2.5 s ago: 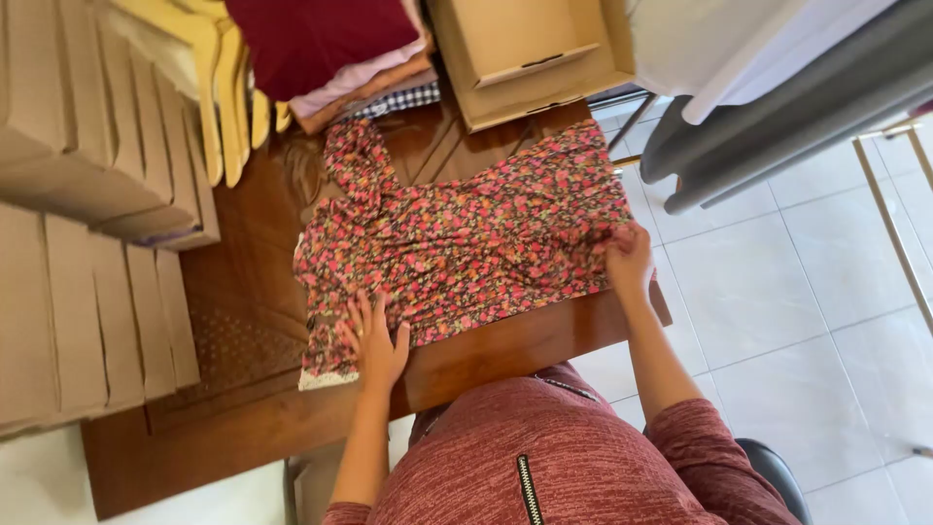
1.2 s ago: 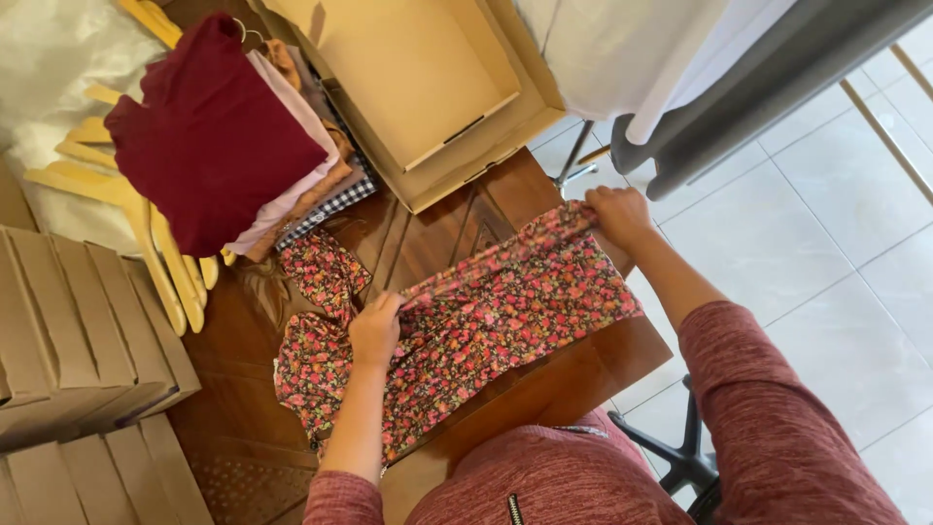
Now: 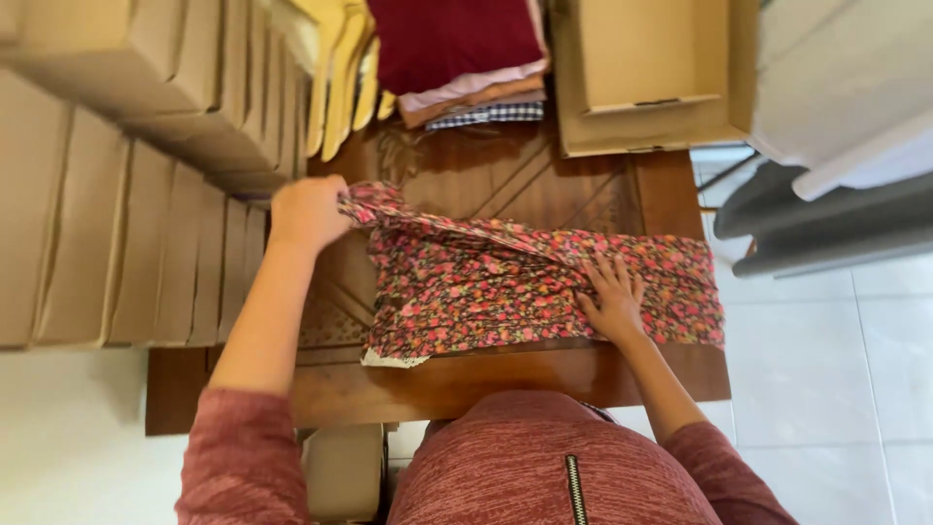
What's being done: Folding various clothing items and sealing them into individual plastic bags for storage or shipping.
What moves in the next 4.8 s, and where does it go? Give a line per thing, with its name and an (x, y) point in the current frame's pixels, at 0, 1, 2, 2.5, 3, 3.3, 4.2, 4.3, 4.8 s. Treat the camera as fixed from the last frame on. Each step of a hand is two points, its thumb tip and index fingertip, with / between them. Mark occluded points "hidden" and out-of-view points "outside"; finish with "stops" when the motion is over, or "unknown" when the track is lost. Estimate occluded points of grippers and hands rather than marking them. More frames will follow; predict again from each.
floral dress with lace collar: (525, 284) (498, 283) (529, 260) (526, 265) (520, 269) (519, 275) (523, 277) (525, 278) (534, 282)
left hand: (350, 213)/(344, 200) (400, 243)/(385, 212) (406, 263)/(407, 230) (392, 278)/(405, 237) (393, 297)/(393, 235) (401, 269)/(400, 241) (392, 231)/(394, 232) (394, 230)/(395, 226) (391, 229)/(390, 221)
right hand: (579, 298)/(587, 262) (541, 289)/(534, 271) (565, 274)/(552, 265) (584, 289)/(615, 259) (601, 302)/(633, 266) (622, 313)/(627, 300) (644, 271)/(642, 279) (631, 284)/(637, 296) (591, 273)/(594, 249)

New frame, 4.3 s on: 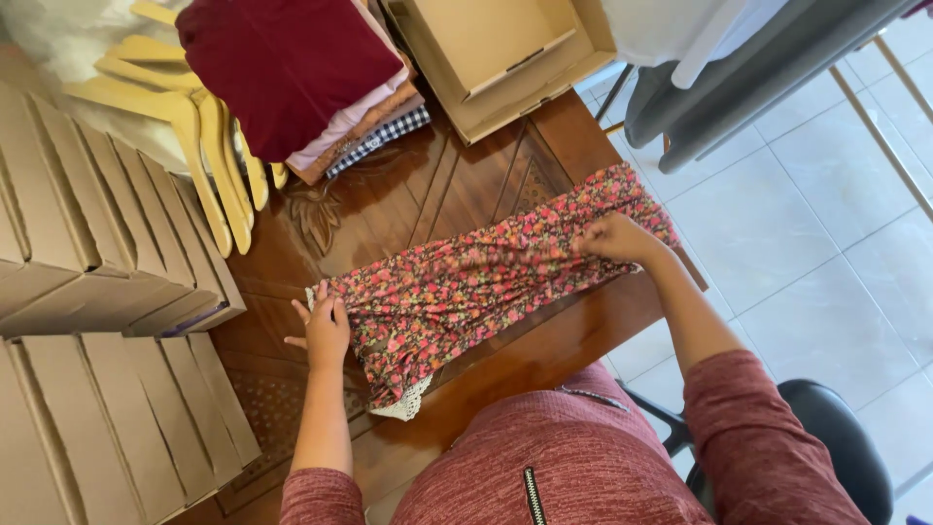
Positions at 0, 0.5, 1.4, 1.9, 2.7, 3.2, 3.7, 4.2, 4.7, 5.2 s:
floral dress with lace collar: (484, 281) (494, 282) (489, 280) (475, 284) (451, 292) (477, 280) (500, 276) (493, 270) (473, 278) (477, 288)
left hand: (341, 301)/(340, 295) (338, 302)/(333, 293) (478, 289)/(431, 255) (428, 325)/(395, 309) (405, 341)/(369, 320) (404, 343)/(366, 318) (517, 282)/(474, 250) (509, 286)/(467, 252) (449, 296)/(402, 265) (582, 266)/(602, 214)
right hand: (577, 240)/(588, 247) (539, 248)/(530, 227) (629, 220)/(653, 189) (458, 260)/(447, 245) (341, 263)/(344, 257) (564, 266)/(556, 227) (630, 224)/(636, 213) (661, 201)/(650, 203) (660, 200)/(648, 185) (635, 217)/(616, 206)

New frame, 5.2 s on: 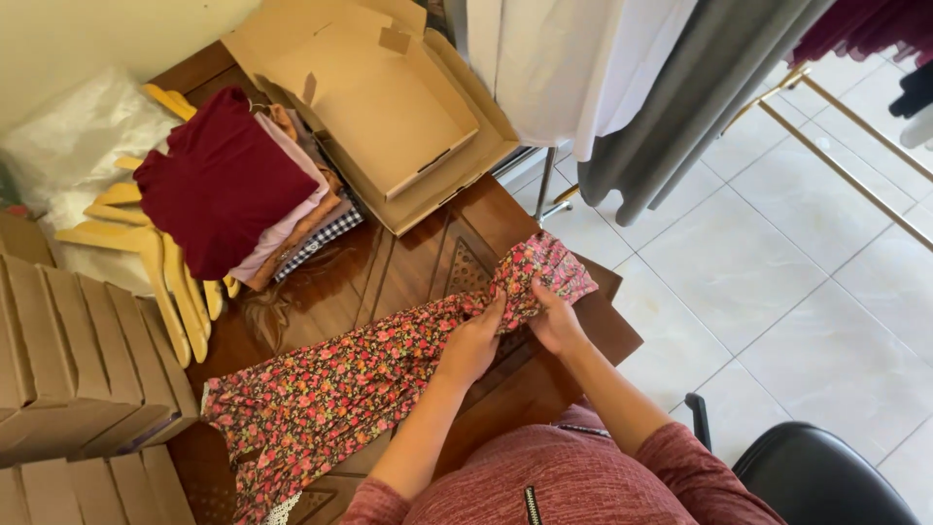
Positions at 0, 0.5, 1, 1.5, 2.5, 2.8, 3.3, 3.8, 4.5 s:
floral dress with lace collar: (386, 372) (393, 371) (393, 361) (395, 352) (407, 363) (404, 360) (412, 351) (415, 347) (379, 370)
left hand: (488, 335)/(495, 283) (508, 364)/(488, 309) (350, 245)/(395, 223) (453, 277)/(457, 261) (267, 444)/(271, 431) (344, 395)/(321, 375) (442, 342)/(419, 306) (457, 359)/(434, 317) (422, 353)/(396, 336)
right hand: (535, 280)/(520, 271) (524, 270)/(523, 265) (562, 309)/(532, 292) (538, 304)/(550, 226) (338, 432)/(283, 417) (367, 416)/(346, 402) (561, 258)/(567, 238) (560, 252)/(582, 244) (466, 314)/(480, 303)

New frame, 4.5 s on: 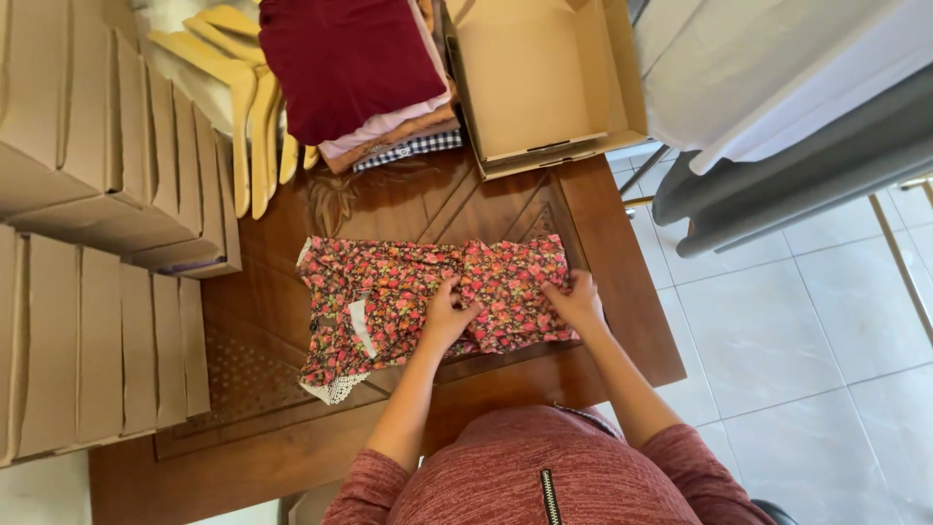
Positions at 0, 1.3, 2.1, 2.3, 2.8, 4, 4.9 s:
floral dress with lace collar: (434, 303) (470, 285) (468, 296) (470, 300) (469, 305) (483, 295) (478, 302)
left hand: (481, 305)/(459, 278) (447, 309)/(410, 292) (414, 286)/(431, 282) (438, 328)/(431, 315) (437, 276)/(444, 254) (430, 328)/(431, 324) (450, 338)/(427, 318)
right hand: (544, 287)/(559, 282) (505, 272)/(520, 259) (494, 361)/(476, 345) (514, 324)/(512, 310) (515, 314)/(504, 306) (553, 314)/(554, 318) (471, 315)/(471, 276)

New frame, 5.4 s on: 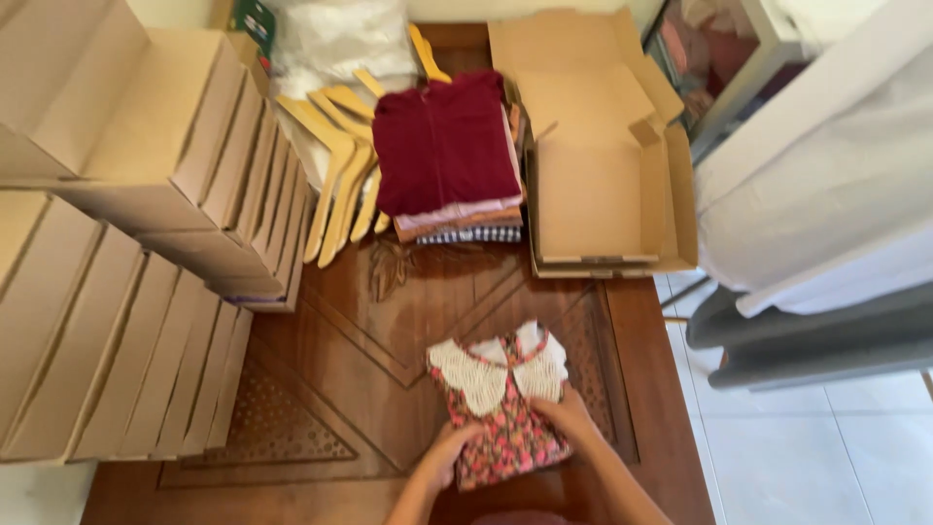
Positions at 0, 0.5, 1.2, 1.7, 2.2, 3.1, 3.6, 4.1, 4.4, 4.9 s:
floral dress with lace collar: (500, 405) (477, 346) (438, 104) (446, 125) (439, 137) (432, 139) stops
left hand: (481, 428)/(483, 426) (469, 376)/(485, 333) (410, 152)/(385, 135) (391, 181)/(377, 158) (378, 209)/(358, 188) (466, 402)/(467, 383) (470, 416)/(475, 414) (408, 432)/(411, 431) (368, 425)/(369, 429) (383, 398)/(380, 385)
right hand: (531, 400)/(534, 392) (514, 360)/(517, 359) (490, 145)/(497, 122) (528, 174)/(534, 156) (513, 184)/(518, 172) (539, 396)/(541, 366) (523, 388)/(528, 361) (520, 369)/(528, 356) (508, 375)/(516, 359) (511, 356)/(530, 332)

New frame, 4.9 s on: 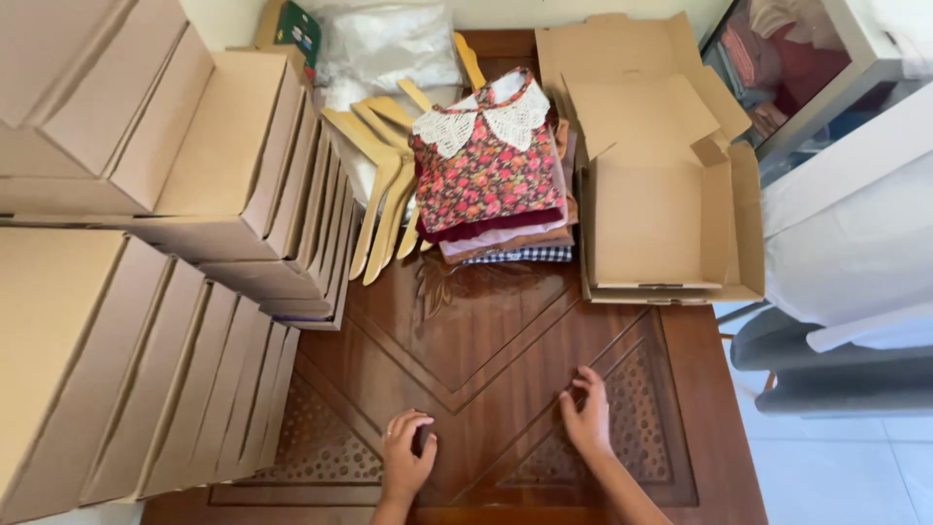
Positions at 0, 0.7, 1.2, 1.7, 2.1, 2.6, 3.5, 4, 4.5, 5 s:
floral dress with lace collar: (485, 160) (485, 160) (485, 160) (485, 160) (485, 160) (485, 160) (507, 172) (526, 192) (549, 338) (625, 365)
stack of folded clothes with maroon top: (499, 233) (499, 233) (499, 233) (499, 233) (499, 233) (499, 233) (511, 234) (520, 260) (535, 369) (611, 410)
nested open cardboard boxes: (659, 193) (651, 162) (657, 153) stops
left hand: (431, 435)/(428, 421) (510, 428)/(511, 423) (509, 443)/(509, 436) (412, 319)/(397, 298) (389, 203)/(360, 203) (383, 223)/(369, 216) (457, 222)/(433, 211) (484, 219)/(476, 205) (506, 379)/(493, 341) (582, 407)/(561, 357)
right hand: (563, 392)/(584, 367) (679, 257)/(668, 255) (579, 336)/(576, 325) (437, 331)/(426, 315) (382, 239)/(390, 211) (378, 210)/(380, 184) (580, 252)/(581, 249) (572, 255)/(569, 254) (596, 394)/(597, 372) (685, 418)/(663, 395)

